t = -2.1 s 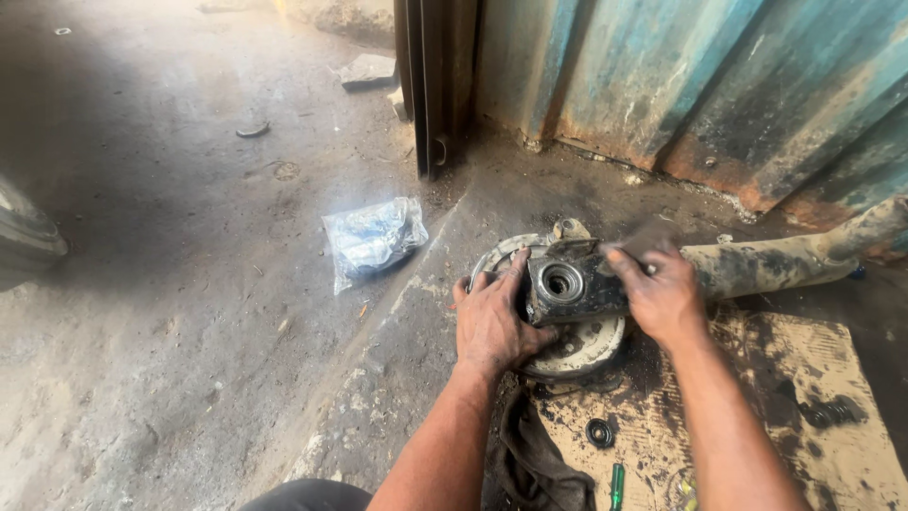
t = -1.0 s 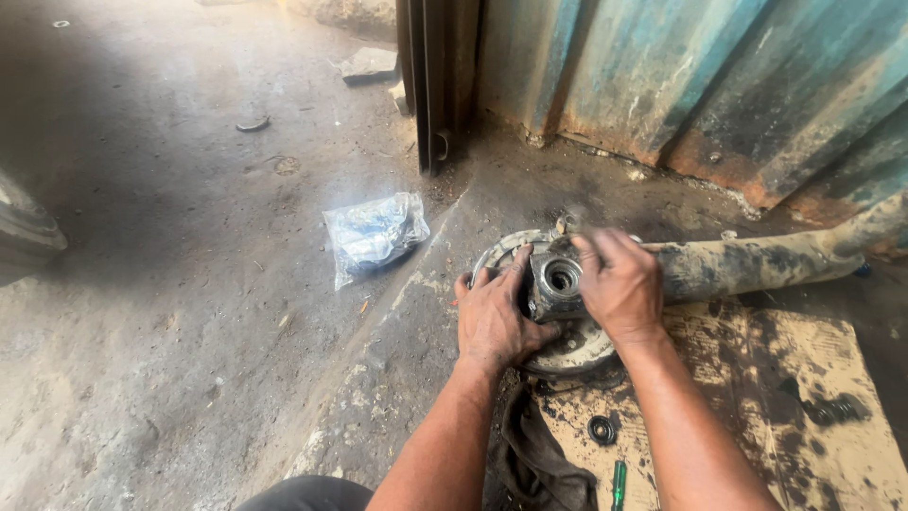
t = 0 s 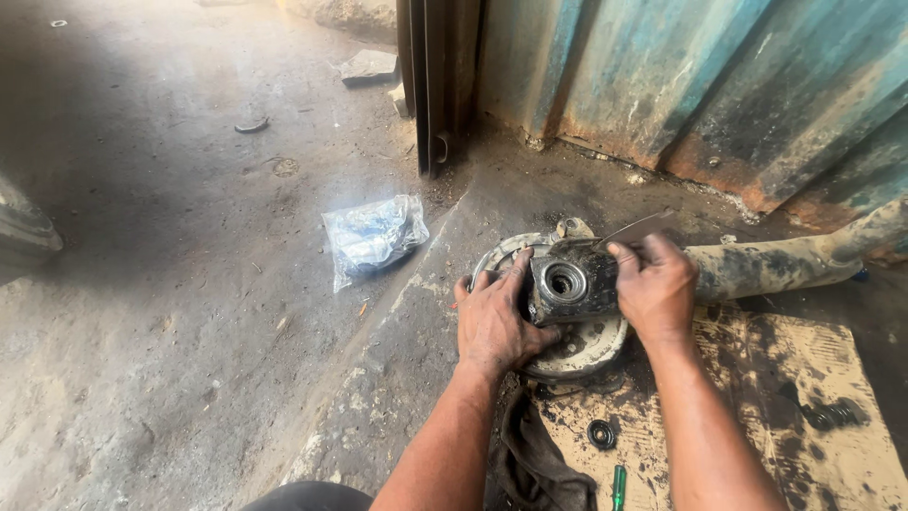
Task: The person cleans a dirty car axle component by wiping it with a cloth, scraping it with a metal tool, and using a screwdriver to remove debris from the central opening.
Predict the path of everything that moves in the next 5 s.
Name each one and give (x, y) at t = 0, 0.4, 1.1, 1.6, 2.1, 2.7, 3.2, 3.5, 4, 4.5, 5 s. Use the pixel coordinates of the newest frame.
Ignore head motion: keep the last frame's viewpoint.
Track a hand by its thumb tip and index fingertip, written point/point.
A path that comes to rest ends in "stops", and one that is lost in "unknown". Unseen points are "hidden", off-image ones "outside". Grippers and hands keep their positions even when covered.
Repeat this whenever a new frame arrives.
dirty axle arm with round brake plate: (624, 280) (626, 281) (622, 279) (626, 285) (624, 281) (622, 283) (627, 284) (623, 288) (622, 285) (641, 318) (638, 321)
flat serrated metal scraper blade: (633, 229) (600, 231) (589, 253) (594, 241) (589, 241) (588, 246) (711, 229) (619, 187) (632, 186) (693, 256) (657, 220)
left hand: (557, 340)/(522, 247) (558, 342)/(521, 247) (557, 342)/(521, 247) (557, 336)/(527, 243) (554, 339)/(523, 243) (554, 340)/(522, 247) (557, 342)/(525, 249) (560, 339)/(523, 247) (555, 340)/(523, 248) (563, 368)/(538, 278) (553, 371)/(538, 277)
right hand: (607, 250)/(609, 253) (593, 245)/(593, 251) (572, 255)/(574, 256) (583, 244)/(587, 251) (570, 252)/(569, 248) (575, 262)/(576, 252) (658, 229)/(664, 230) (584, 215)/(593, 222) (594, 210)/(602, 225) (638, 262)/(638, 276) (617, 251)/(616, 252)

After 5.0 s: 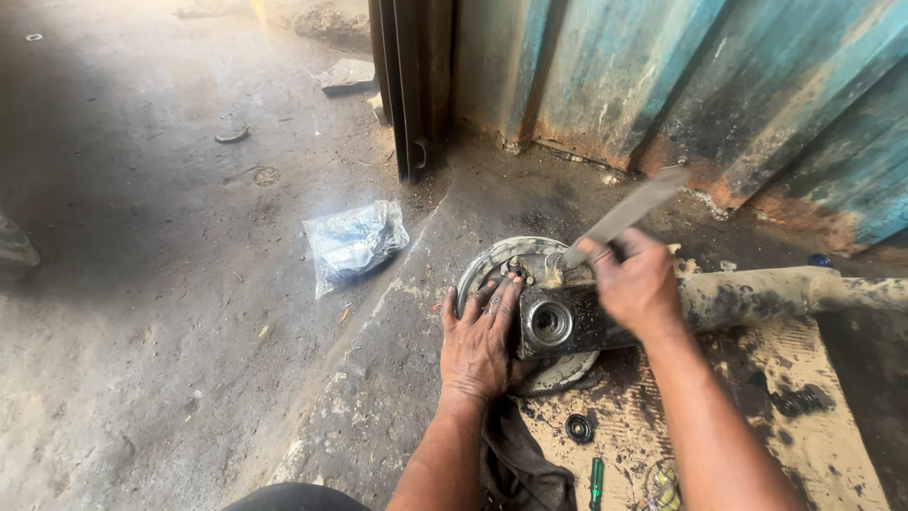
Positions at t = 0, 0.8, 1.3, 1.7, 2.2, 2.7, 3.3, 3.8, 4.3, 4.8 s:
flat serrated metal scraper blade: (624, 216) (607, 252) (636, 246) (604, 186) (585, 200) (620, 217) (620, 216) (588, 232) (656, 250) (621, 258)
right hand: (587, 247)/(587, 248) (579, 259)/(596, 238) (615, 241)/(629, 237) (591, 230)/(584, 216) (583, 242)/(574, 219) (605, 264)/(600, 250) (596, 262)/(601, 254) (571, 269)/(580, 243) (637, 274)/(628, 266) (611, 291)/(622, 288)

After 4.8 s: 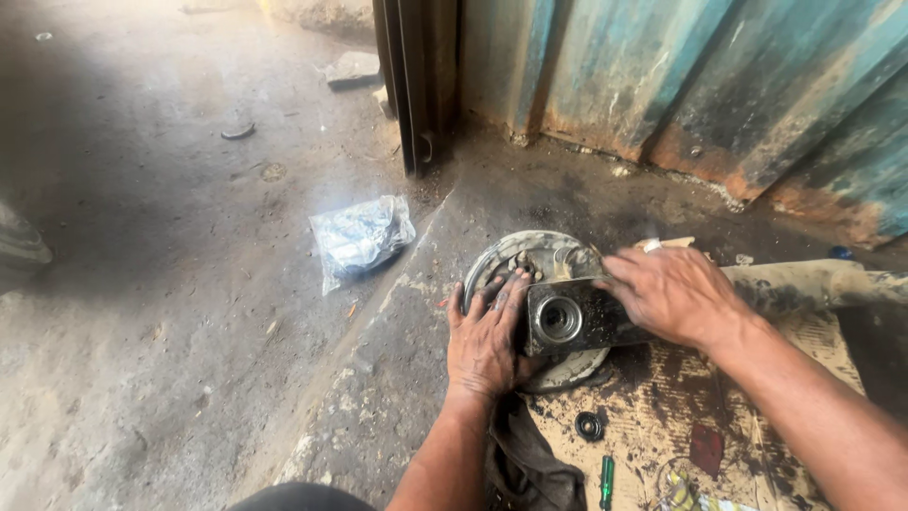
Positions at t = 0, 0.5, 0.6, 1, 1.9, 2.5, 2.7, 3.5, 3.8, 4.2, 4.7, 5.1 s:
flat serrated metal scraper blade: (631, 255) (700, 219) (670, 218) (636, 213) (634, 208) (625, 228) (632, 215) (663, 232) (653, 245) (674, 230) (671, 228) (655, 234)
right hand: (621, 289)/(632, 286) (655, 223)/(650, 218) (626, 230)/(618, 230) (608, 231)/(607, 232) (613, 240)/(608, 240) (618, 248)/(618, 238) (616, 248)/(611, 240) (633, 271)/(622, 263) (634, 264)/(623, 257) (636, 263)/(633, 257) (604, 261)/(614, 262) (609, 262)/(608, 260)

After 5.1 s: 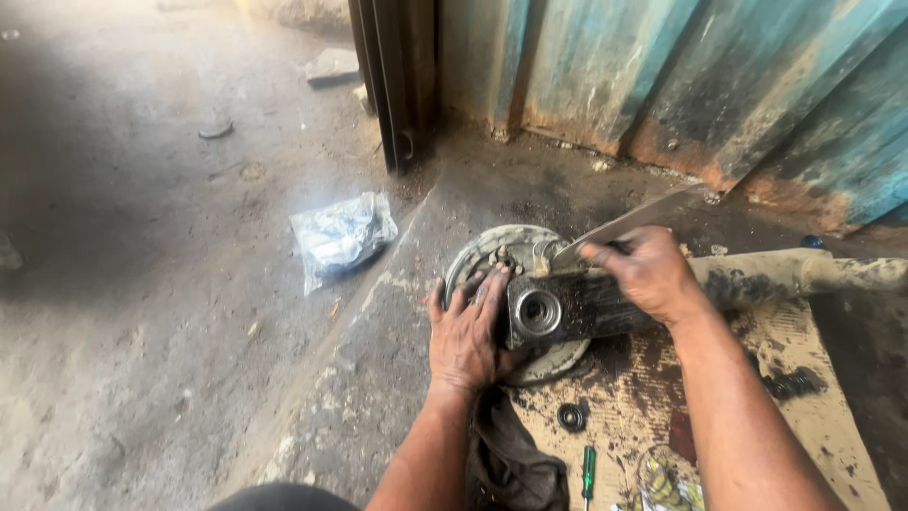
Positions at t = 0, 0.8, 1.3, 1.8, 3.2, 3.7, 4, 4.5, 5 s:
dirty axle arm with round brake plate: (603, 304) (607, 299) (609, 295) (608, 292) (604, 299) (597, 298) (605, 292) (607, 300) (617, 291)
flat serrated metal scraper blade: (629, 223) (584, 319) (551, 389) stops
white, yellow and blue patterned cloth: (671, 485) (680, 480) (592, 279) (653, 211) (678, 260) (590, 259) (635, 231) (652, 242) (602, 318)
left hand: (537, 347)/(502, 264) (530, 351)/(500, 262) (531, 348)/(498, 260) (515, 346)/(501, 262) (525, 349)/(501, 261) (529, 346)/(500, 261) (523, 348)/(502, 263) (529, 347)/(503, 260) (526, 336)/(505, 261)
right hand: (586, 251)/(585, 249) (644, 454)/(635, 397) (610, 283)/(600, 260) (711, 204)/(698, 188) (710, 246)/(703, 242) (605, 238)/(600, 227) (660, 228)/(652, 202) (645, 255)/(644, 223) (602, 342)/(602, 330)

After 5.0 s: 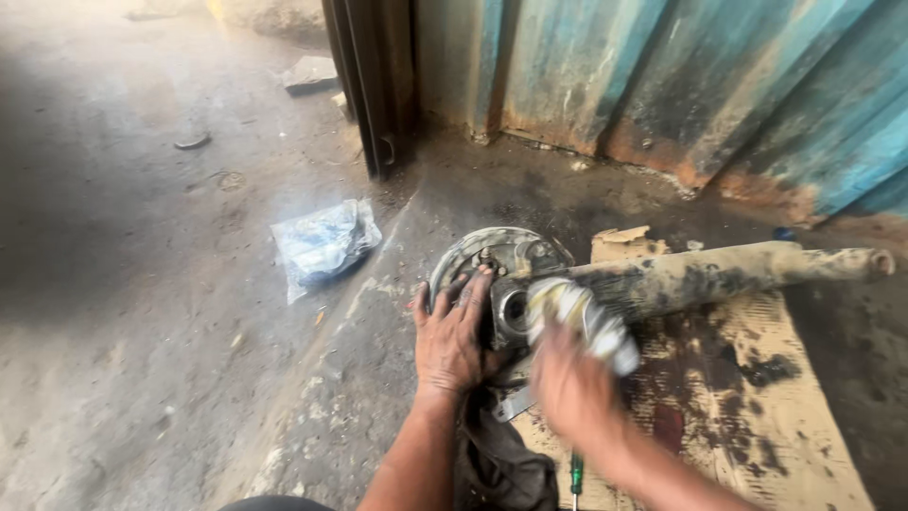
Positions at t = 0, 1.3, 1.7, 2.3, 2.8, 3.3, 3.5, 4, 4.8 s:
white, yellow and blue patterned cloth: (582, 321) (573, 331) (528, 321) (630, 426) (524, 321) (528, 318) (516, 365) (626, 318) (574, 302)
left hand: (509, 341)/(486, 268) (511, 346)/(482, 269) (499, 346)/(480, 272) (512, 351)/(482, 271) (493, 330)/(485, 269) (510, 344)/(486, 276) (506, 340)/(486, 274) (503, 350)/(475, 267) (517, 353)/(479, 265)
right hand: (584, 344)/(584, 332) (560, 371)/(566, 331) (529, 329)/(553, 298) (591, 358)/(591, 342) (531, 360)/(527, 317) (552, 350)/(536, 324) (555, 395)/(523, 376) (640, 344)/(621, 314) (610, 326)/(618, 279)

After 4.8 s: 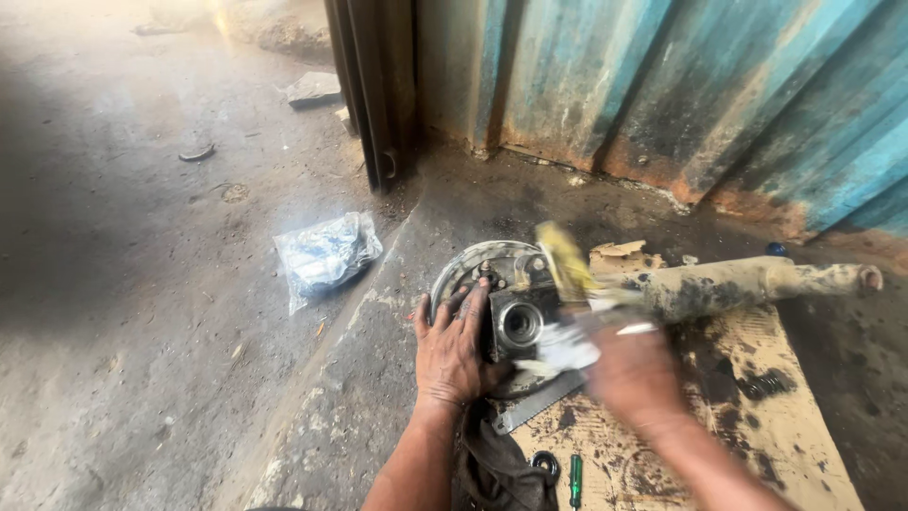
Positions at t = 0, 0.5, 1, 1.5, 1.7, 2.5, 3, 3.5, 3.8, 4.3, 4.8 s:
dirty axle arm with round brake plate: (593, 305) (588, 305) (591, 308) (591, 281) (599, 280) (598, 272) stops
white, yellow and blue patterned cloth: (575, 312) (662, 270) (626, 302) (768, 310) (685, 305) (681, 291) (511, 262) (503, 273) (653, 322) (532, 286) (601, 282)
left hand: (517, 363)/(480, 275) (514, 363)/(480, 275) (516, 356)/(480, 270) (503, 338)/(466, 254) (508, 331)/(472, 243) (698, 341)/(678, 278) (515, 234)/(518, 229) (492, 208)/(482, 180) (659, 285)/(655, 265) (518, 218)/(567, 223) (612, 314)/(611, 281)
right hand: (610, 337)/(617, 290) (659, 325)/(656, 286) (619, 357)/(595, 311) (781, 273)/(775, 290) (720, 296)/(713, 310) (703, 282)/(677, 271) (770, 288)/(614, 250) (651, 307)/(549, 292) (622, 287)/(565, 277) (577, 336)/(581, 254) (687, 283)/(674, 268)

